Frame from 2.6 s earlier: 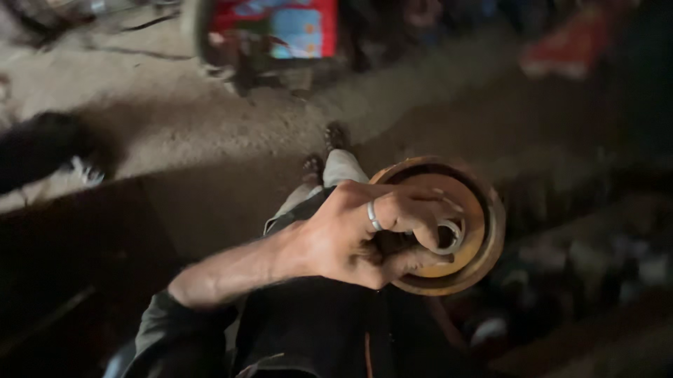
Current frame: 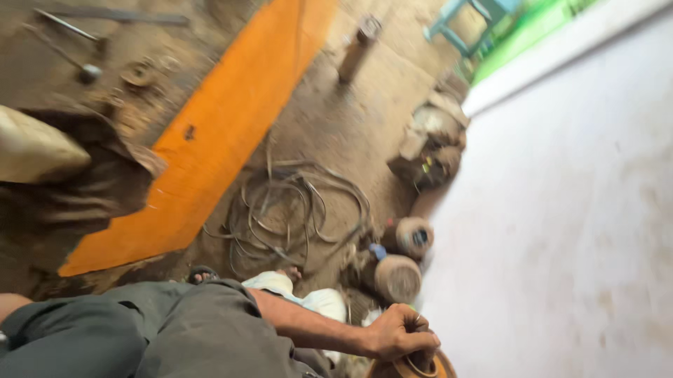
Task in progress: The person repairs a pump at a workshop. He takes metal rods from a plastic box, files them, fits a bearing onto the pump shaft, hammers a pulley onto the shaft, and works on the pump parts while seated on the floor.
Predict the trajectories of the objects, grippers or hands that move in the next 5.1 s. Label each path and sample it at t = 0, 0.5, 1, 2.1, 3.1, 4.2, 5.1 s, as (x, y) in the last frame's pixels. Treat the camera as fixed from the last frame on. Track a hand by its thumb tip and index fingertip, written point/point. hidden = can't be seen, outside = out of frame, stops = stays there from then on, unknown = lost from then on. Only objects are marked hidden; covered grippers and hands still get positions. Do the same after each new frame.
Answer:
rusty cylindrical pump motor: (413, 367) (431, 174) (428, 52) outside outside outside outside
left hand: (429, 341)/(415, 352) (411, 137)/(417, 145) (350, 73)/(355, 76) outside (235, 5)/outside outside (253, 14)/(250, 6)

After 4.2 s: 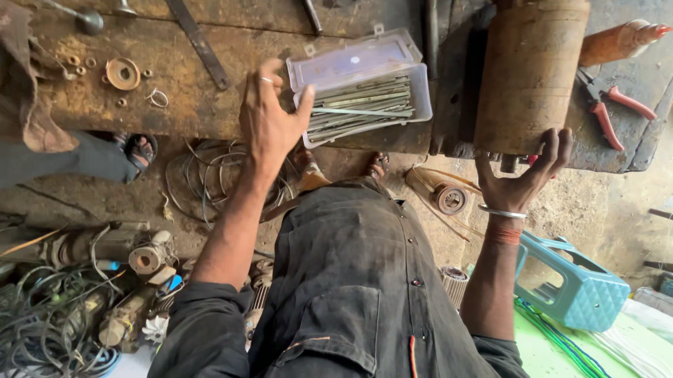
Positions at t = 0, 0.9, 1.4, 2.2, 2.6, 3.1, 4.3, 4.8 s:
thin metal rod: hidden hidden (347, 107) (367, 149) (435, 134) (425, 136) (466, 197) (479, 175)
left hand: (309, 90)/(281, 69) (311, 128)/(321, 119) (306, 117)/(296, 105) (330, 113)/(330, 120) (335, 101)/(335, 100) (322, 108)/(323, 105) (447, 159)/(446, 166) (458, 132)/(461, 140)
right hand: (482, 150)/(551, 131) (384, 99)/(389, 84) (395, 103)/(397, 104) (382, 169)/(382, 155) (456, 162)/(457, 149) (452, 158)/(450, 148) (463, 213)/(457, 205) (476, 191)/(473, 184)

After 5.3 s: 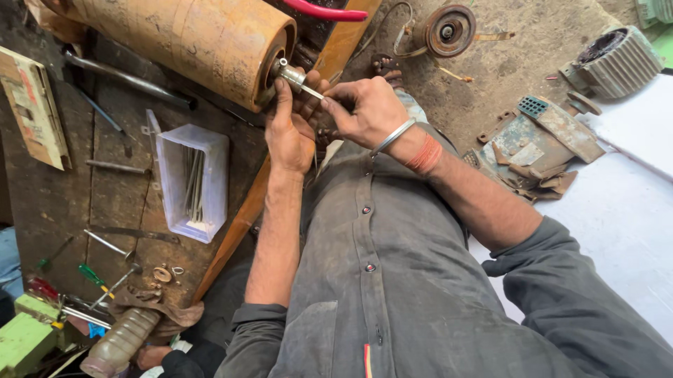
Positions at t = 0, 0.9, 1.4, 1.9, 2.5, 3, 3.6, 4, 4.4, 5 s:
thin metal rod: (313, 93) (321, 96) (323, 95) hidden hidden (428, 130) (517, 78) (474, 20) (465, 4) (459, 12)
left hand: (277, 85)/(299, 73) (309, 86)/(306, 70) (298, 107)/(312, 95) (313, 131)/(318, 119) (337, 144)/(345, 136) (379, 157)/(383, 139) (473, 97)/(474, 89) (475, 106)/(471, 100) (508, 137)/(504, 133) (558, 53)/(552, 53)
right hand: (324, 103)/(328, 100) (329, 104)/(330, 98) (310, 94)/(312, 82) (307, 94)/(312, 85) (333, 67)/(338, 55) (437, 130)/(443, 140) (531, 94)/(526, 84) (485, 5)/(493, 4) (465, 3)/(467, 0) (460, 8)/(457, 9)

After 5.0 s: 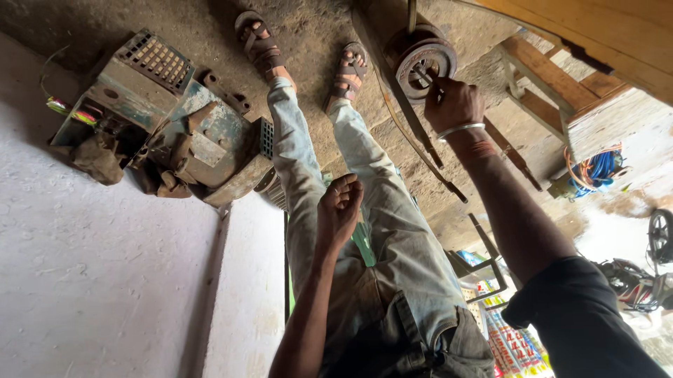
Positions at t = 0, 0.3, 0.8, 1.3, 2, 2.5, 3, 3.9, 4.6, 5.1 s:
thin metal rod: (426, 79) (419, 76) hidden hidden (439, 108) (657, 133) outside outside outside hidden
left hand: (360, 188)/(355, 177) (351, 176)/(346, 165) (363, 170)/(354, 159) (368, 169)/(360, 159) (342, 178)/(336, 167) (290, 171)/(290, 157) (159, 25)/outside unknown
right hand: (433, 82)/(428, 75) (423, 86)/(420, 83) (419, 82)/(417, 84) (418, 84)/(417, 84) (444, 117)/(446, 113) (658, 205)/(613, 170) outside outside outside/(640, 27) outside

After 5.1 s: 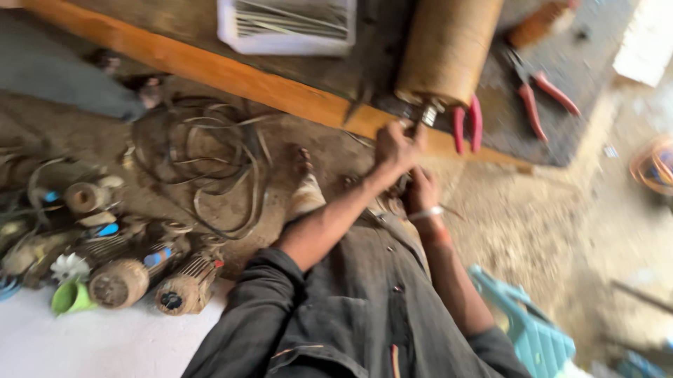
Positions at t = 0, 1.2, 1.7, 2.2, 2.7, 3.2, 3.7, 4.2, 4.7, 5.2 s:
flat metal file: outside outside outside outside outside (461, 144) (440, 133) (485, 132) (451, 71) (375, 42)
left hand: (424, 124)/(417, 133) (443, 131)/(441, 135) unknown
right hand: (406, 170)/(400, 171) outside outside outside (417, 58)/(412, 24) (484, 158)/(479, 144) (452, 142)/(467, 125) (487, 140)/(504, 133) (438, 85)/(449, 59) (377, 82)/(388, 44)

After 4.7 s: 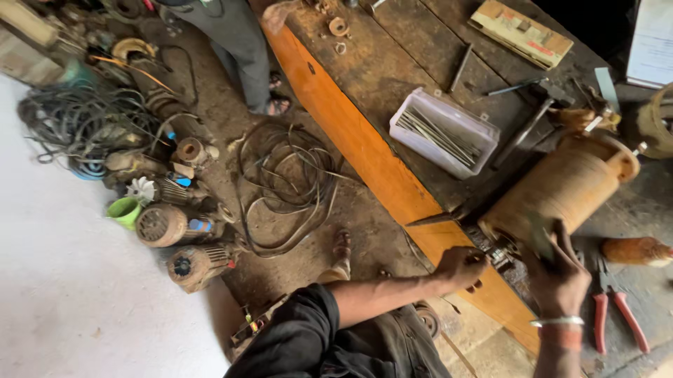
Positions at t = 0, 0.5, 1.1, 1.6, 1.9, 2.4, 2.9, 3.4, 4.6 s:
flat metal file: (542, 239) (493, 183) (515, 235) (487, 254) (485, 254) (480, 247) (476, 243) (470, 238) (470, 237)
left hand: (485, 261)/(486, 257) (470, 249)/(465, 255) (466, 249)/(466, 256) (464, 254)/(468, 256) (463, 253)/(465, 255) (464, 251)/(466, 254) stops
right hand: (524, 244)/(543, 229) (477, 211)/(501, 191) (526, 259)/(524, 244) (516, 284)/(503, 261) (515, 287)/(498, 261) (510, 277)/(488, 251) (507, 276)/(488, 250) (504, 276)/(487, 249) (500, 273)/(483, 247)

